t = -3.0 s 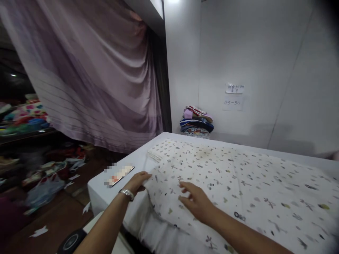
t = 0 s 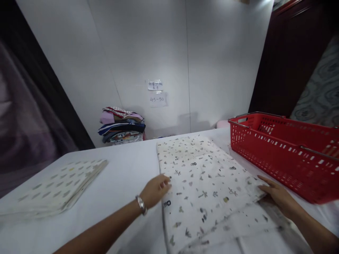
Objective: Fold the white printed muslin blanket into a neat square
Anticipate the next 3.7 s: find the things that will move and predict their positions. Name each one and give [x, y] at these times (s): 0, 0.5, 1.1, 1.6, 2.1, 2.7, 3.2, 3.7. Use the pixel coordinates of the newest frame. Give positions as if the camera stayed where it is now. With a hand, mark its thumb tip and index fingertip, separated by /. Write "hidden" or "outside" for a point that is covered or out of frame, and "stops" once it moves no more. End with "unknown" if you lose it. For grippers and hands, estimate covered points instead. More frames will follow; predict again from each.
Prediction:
white printed muslin blanket: [204, 183] [201, 180] [200, 178] [199, 177] [201, 181] [199, 181] [187, 188] [158, 216]
left hand: [171, 186]/[171, 184] [192, 246]/[191, 236] [203, 236]/[196, 225] [187, 227]/[194, 227] [182, 246]/[193, 248] outside/[179, 242] [112, 228]/[122, 218] unknown
right hand: [258, 184]/[257, 176] [259, 175]/[255, 167] [265, 172]/[260, 165] [270, 178]/[265, 171] [294, 207]/[284, 195] [293, 213]/[289, 209] [260, 225]/[253, 212] outside/[206, 238]

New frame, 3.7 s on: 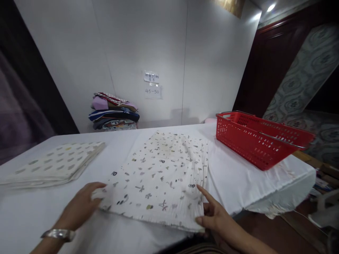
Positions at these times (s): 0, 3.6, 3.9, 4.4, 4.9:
white printed muslin blanket: [164, 173] [152, 102] [155, 133] [155, 157] [156, 157]
right hand: [197, 220]/[197, 186] [210, 81]/[211, 80] [206, 131]/[208, 129] [205, 170]/[206, 169] [191, 181]/[188, 178]

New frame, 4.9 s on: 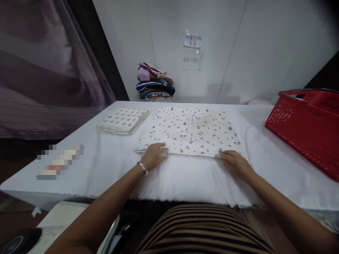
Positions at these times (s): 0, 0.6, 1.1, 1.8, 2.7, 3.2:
left hand: [163, 156]/[167, 150] [178, 149]/[178, 150] [177, 150]/[177, 152] [179, 151]/[180, 150] [176, 149]/[181, 147] [175, 153]/[180, 151]
right hand: [224, 160]/[219, 156] [213, 152]/[209, 152] [212, 156]/[208, 157] [214, 153]/[209, 153] [215, 153]/[209, 152] [216, 157]/[209, 153]

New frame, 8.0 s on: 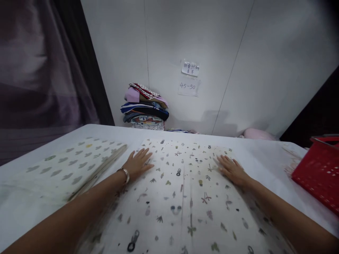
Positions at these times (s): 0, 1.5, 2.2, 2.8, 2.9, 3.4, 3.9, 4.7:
white printed muslin blanket: [184, 190] [195, 206] [195, 200] stops
left hand: [152, 164]/[151, 154] outside outside outside outside outside outside outside
right hand: [220, 167]/[217, 158] outside outside outside outside outside outside outside

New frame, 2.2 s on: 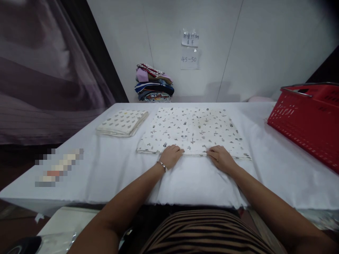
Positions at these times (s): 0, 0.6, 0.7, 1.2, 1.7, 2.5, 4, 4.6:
left hand: [181, 154]/[183, 152] [183, 152]/[186, 155] [184, 152]/[186, 154] [187, 153]/[187, 155] [189, 153]/[188, 154] stops

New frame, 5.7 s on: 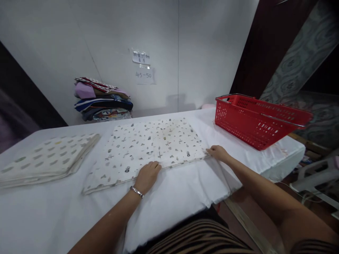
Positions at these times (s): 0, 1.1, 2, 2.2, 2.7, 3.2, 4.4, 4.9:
white printed muslin blanket: [150, 147] [150, 148] [159, 151] [160, 150] [159, 149] [159, 149] stops
left hand: [155, 170]/[159, 171] [157, 172]/[160, 170] [165, 176]/[168, 174] [165, 175]/[168, 174] [167, 174]/[167, 172] [122, 180]/[123, 181] [104, 188]/[100, 195] [105, 192]/[97, 196]

